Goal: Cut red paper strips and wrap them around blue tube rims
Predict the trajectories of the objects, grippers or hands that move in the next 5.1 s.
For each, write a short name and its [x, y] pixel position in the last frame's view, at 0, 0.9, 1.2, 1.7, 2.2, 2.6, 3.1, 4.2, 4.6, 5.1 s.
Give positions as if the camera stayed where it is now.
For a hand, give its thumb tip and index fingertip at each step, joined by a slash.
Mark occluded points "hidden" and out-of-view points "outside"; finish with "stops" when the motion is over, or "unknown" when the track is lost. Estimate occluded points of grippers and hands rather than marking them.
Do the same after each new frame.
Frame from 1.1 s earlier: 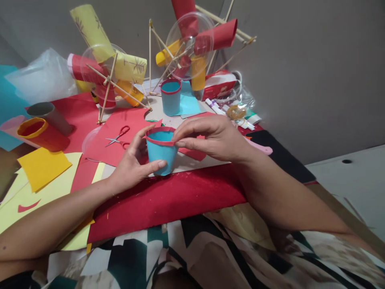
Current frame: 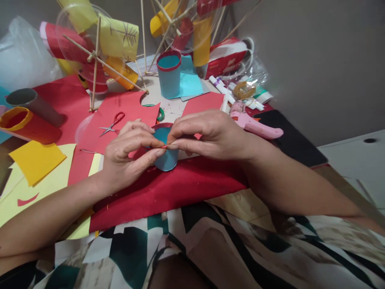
blue paper tube with red rim: [165, 150] [161, 146] [164, 143] [163, 142] [165, 187] [171, 195] [165, 186] [168, 186] [160, 175] [162, 169]
left hand: [164, 151]/[164, 152] [162, 155]/[164, 155] [163, 156]/[166, 158] [164, 155]/[166, 158] [154, 157]/[141, 163] [152, 159]/[143, 162] [161, 163]/[159, 170] [164, 158]/[160, 168] [156, 142]/[153, 153] [159, 145]/[153, 156]
right hand: [168, 147]/[169, 149] [174, 148]/[170, 150] [175, 111]/[174, 116] [172, 111]/[175, 121] [183, 152]/[173, 147] [187, 161]/[182, 155] [176, 165]/[173, 158] [172, 162]/[171, 163] [170, 156]/[176, 158] [171, 144]/[167, 148]

